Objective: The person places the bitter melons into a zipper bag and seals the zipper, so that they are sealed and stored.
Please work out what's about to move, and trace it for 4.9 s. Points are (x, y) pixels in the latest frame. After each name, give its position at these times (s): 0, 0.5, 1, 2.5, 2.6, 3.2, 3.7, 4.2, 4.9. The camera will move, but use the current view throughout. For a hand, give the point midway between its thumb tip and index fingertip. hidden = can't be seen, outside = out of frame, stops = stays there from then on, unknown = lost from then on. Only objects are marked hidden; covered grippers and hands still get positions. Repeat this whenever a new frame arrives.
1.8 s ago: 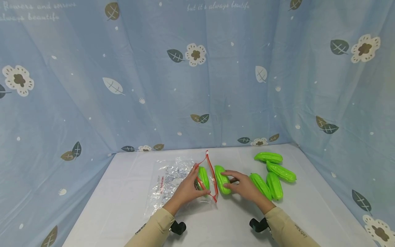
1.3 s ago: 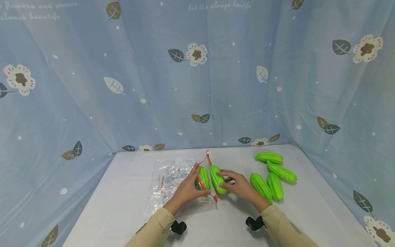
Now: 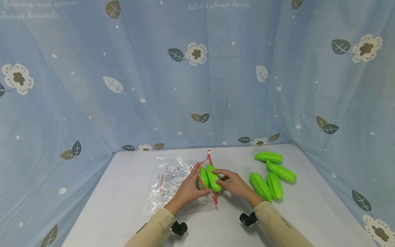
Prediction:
green bitter melon: (204, 178) (202, 178) (201, 178) (195, 177) stops
right hand: (213, 178) (211, 179) (209, 178) (206, 180) (207, 180) (209, 180) (218, 178) (233, 176) (250, 177)

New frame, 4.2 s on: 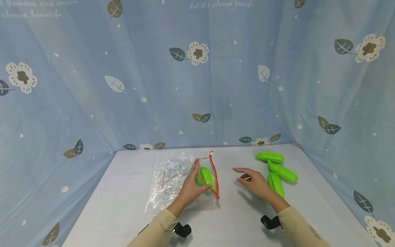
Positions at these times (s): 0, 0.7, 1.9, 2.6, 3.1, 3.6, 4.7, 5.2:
green bitter melon: (262, 187) (262, 187) (262, 187) (246, 185) (236, 183) (235, 184) (234, 184) (232, 182)
right hand: (234, 176) (252, 177) (258, 186) (243, 182) (234, 181) (232, 183) stops

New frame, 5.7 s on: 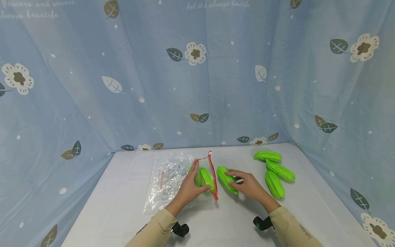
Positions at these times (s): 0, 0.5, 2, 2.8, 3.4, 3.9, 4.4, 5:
green bitter melon: (196, 177) (196, 177) (185, 178) (182, 180) (178, 181) stops
green bitter melon: (207, 179) (207, 179) (200, 180) (194, 178) stops
green bitter melon: (227, 180) (223, 180) (211, 179) (209, 179) stops
right hand: (226, 181) (221, 181) (211, 178) (209, 179) (206, 179) (206, 180) (210, 179) (223, 179)

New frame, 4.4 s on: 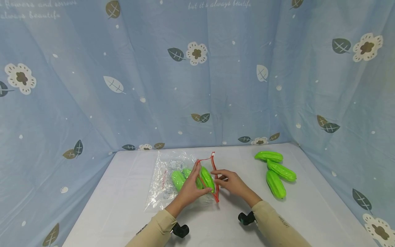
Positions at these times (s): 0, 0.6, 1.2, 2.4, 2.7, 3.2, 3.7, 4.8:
green bitter melon: (276, 185) (276, 185) (276, 185) (276, 185) (275, 185) (275, 185) (274, 185) (259, 184)
right hand: (211, 179) (224, 179) (238, 179) (266, 177) (271, 177) (274, 181) (273, 183) (258, 182)

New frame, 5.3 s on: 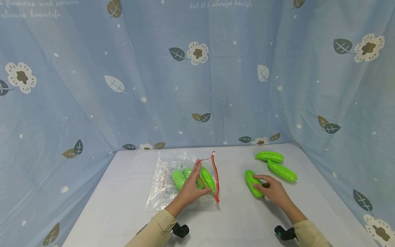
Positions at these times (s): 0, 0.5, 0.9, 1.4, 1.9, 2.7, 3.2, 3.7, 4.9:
green bitter melon: (254, 184) (248, 183) (246, 183) (239, 184) (237, 185) (236, 185) (233, 183) (227, 183) (221, 180)
right hand: (253, 182) (247, 182) (245, 183) (239, 185) (237, 186) (236, 187) (233, 186) (228, 186) (220, 181)

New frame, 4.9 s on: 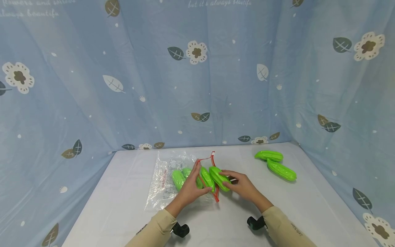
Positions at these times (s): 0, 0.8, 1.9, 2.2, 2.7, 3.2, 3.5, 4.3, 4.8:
green bitter melon: (179, 180) (174, 184) (167, 186) stops
green bitter melon: (192, 177) (185, 180) (179, 182) stops
green bitter melon: (207, 179) (200, 182) (192, 179) stops
green bitter melon: (220, 179) (213, 180) (208, 180) stops
right hand: (220, 180) (213, 180) (209, 181) (208, 183) (209, 184) (215, 184) (219, 183) (238, 183) (253, 182)

